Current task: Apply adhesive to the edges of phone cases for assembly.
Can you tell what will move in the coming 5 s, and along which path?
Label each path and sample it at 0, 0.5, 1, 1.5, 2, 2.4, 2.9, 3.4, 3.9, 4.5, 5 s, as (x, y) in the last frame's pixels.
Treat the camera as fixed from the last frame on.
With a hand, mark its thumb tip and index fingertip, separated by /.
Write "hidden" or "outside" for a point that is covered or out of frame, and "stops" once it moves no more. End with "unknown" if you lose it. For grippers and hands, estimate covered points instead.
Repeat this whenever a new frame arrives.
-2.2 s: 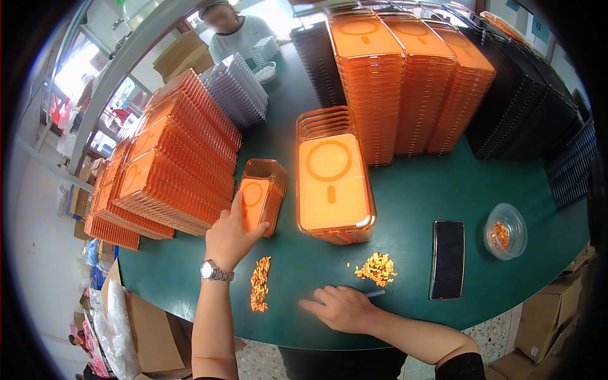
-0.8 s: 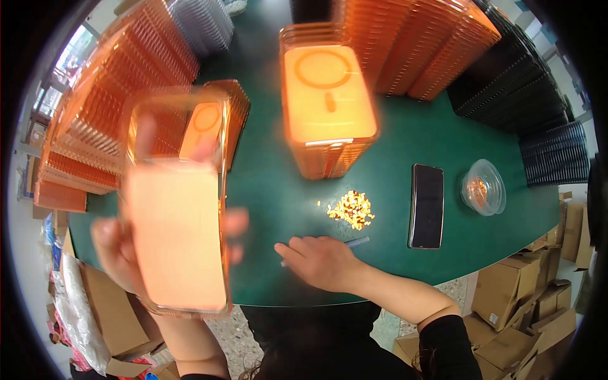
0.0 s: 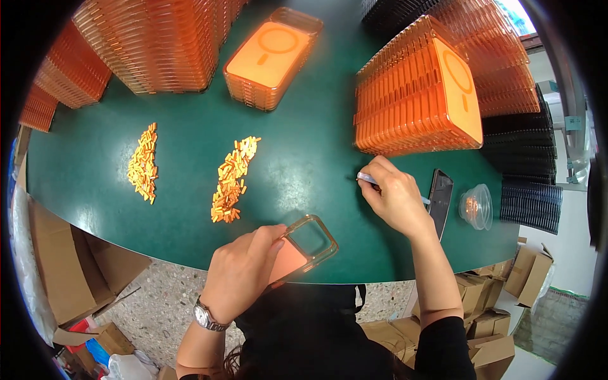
orange phone case with clear rim: (288, 255) (284, 255) (282, 258) (271, 269) (268, 269) (269, 270) (275, 276) (269, 289) (266, 287) (271, 278) (268, 277)
light blue pen-shaped applicator: (394, 189) (390, 192) (343, 221) (332, 233) (346, 233) (345, 234) (332, 234) (283, 215) (284, 213) (304, 235) (305, 236)
left hand: (275, 244)/(275, 232) (285, 232)/(284, 229) (286, 228)/(282, 228) (285, 241)/(273, 244) (288, 242)/(274, 245) (288, 243)/(275, 247) (281, 253)/(275, 247) (263, 275)/(261, 269) (251, 281)/(252, 273) (249, 256)/(244, 255) (255, 254)/(242, 257)
right hand: (365, 183)/(365, 178) (360, 182)/(363, 178) (314, 234)/(307, 225) (308, 239)/(302, 231) (311, 243)/(299, 222) (310, 244)/(301, 225) (297, 250)/(298, 232) (247, 218)/(253, 211) (246, 213)/(255, 207) (274, 239)/(268, 233) (273, 250)/(268, 239)

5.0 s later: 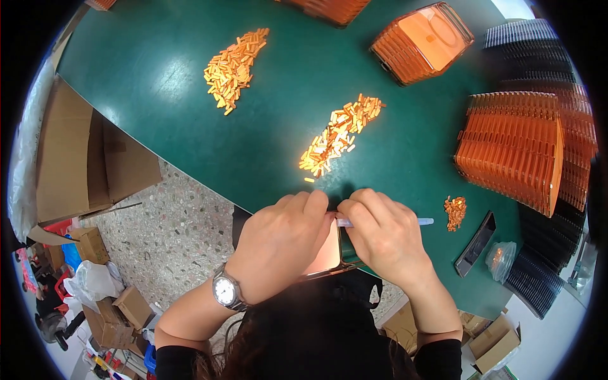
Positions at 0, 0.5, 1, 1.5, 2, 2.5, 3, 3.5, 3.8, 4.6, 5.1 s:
orange phone case with clear rim: (315, 247) (314, 247) (318, 251) (318, 249) (306, 252) (312, 251) (313, 250) (311, 251) (310, 252) (382, 153) (434, 27)
light blue pen-shaped applicator: (385, 222) (390, 227) (351, 144) (294, 114) (381, 220) (375, 219) (385, 221) (383, 223) (381, 225) (416, 202) (386, 196)
left hand: (322, 220)/(309, 219) (326, 223)/(313, 223) (323, 232)/(315, 230) (330, 227)/(323, 221) (311, 220)/(313, 214) (310, 216)/(306, 213) (310, 217)/(311, 211) (311, 220)/(307, 213) (309, 223)/(308, 216) (352, 234)/(343, 127) (422, 59)/(411, 0)
right hand: (344, 223)/(345, 210) (343, 225)/(344, 206) (303, 140)/(303, 127) (248, 107)/(258, 102) (344, 226)/(343, 216) (332, 218)/(338, 212) (336, 224)/(337, 197) (334, 220)/(335, 186) (330, 226)/(327, 198) (384, 187)/(400, 157) (355, 193)/(348, 168)

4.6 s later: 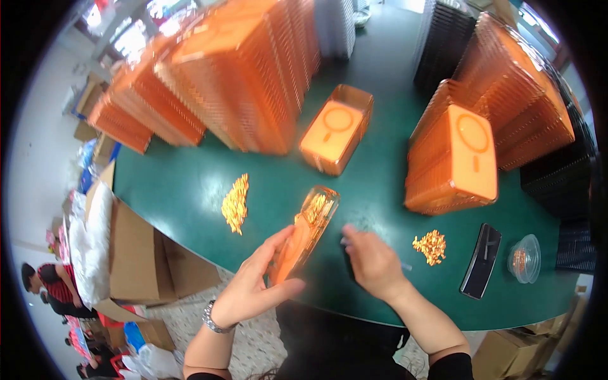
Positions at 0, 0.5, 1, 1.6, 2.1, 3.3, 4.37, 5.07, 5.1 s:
orange phone case with clear rim: (303, 237) (334, 119) (324, 122) (331, 130) stops
orange phone case with clear rim: (473, 147) (473, 147) (473, 147) (470, 158) (266, 154) (271, 302) (316, 306) (308, 320) (306, 321)
light blue pen-shaped applicator: (376, 255) (362, 258) (359, 257) (363, 257) (373, 258) (275, 227) (362, 273) (344, 272) (339, 268)
left hand: (301, 286)/(289, 229) (342, 148)/(316, 106) (330, 151)/(303, 108) (476, 171)/(464, 98) (179, 176)/(267, 106) (264, 296)/(263, 287) (317, 285)/(307, 285) (306, 302)/(300, 300) (303, 304)/(298, 302)
right hand: (349, 253)/(344, 230) (334, 263)/(319, 249) (329, 263)/(316, 248) (331, 265)/(318, 248) (336, 264)/(326, 246) (254, 230)/(257, 225) (333, 284)/(329, 272) (316, 279)/(311, 270) (313, 274)/(307, 265)

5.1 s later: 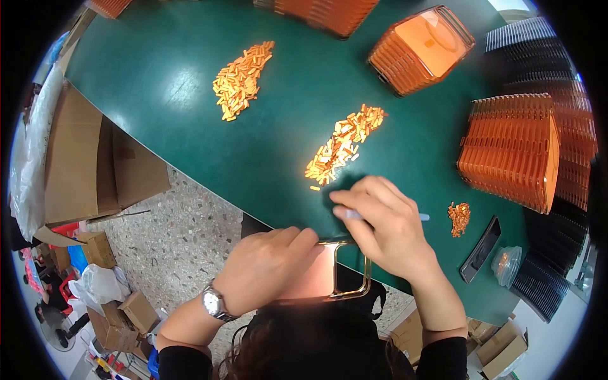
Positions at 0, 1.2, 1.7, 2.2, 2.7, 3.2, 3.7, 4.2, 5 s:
orange phone case with clear rim: (309, 273) (321, 261) (330, 254) (329, 253) (331, 255) (330, 254) (356, 262) (354, 259) (345, 251)
light blue pen-shaped applicator: (387, 216) (396, 232) (398, 232) (407, 237) (405, 241) (410, 249) (467, 231) (428, 242) (417, 246)
left hand: (312, 250)/(305, 246) (333, 228)/(325, 225) (343, 225)/(334, 222) (343, 226)/(336, 223) (340, 227)/(331, 226) (335, 226)/(329, 223) (349, 243)/(370, 236) (352, 238)/(360, 231) (360, 234)/(363, 230)
right hand: (342, 212)/(339, 197) (357, 236)/(358, 226) (364, 229)/(370, 222) (369, 234)/(366, 210) (363, 238)/(362, 208) (369, 243)/(378, 219) (451, 203)/(454, 207) (391, 244)/(399, 234) (390, 241)/(392, 224)

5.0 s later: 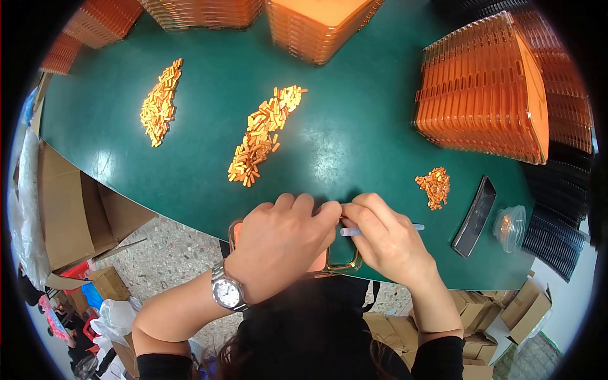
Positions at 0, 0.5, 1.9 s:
orange phone case with clear rim: (299, 248) (298, 248) outside
light blue pen-shaped applicator: (383, 230) (386, 229) (379, 204)
left hand: (315, 227)/(314, 222) (319, 221)/(314, 220) outside
right hand: (351, 229)/(346, 209) (342, 224)/(341, 205) (331, 199)/(333, 176)

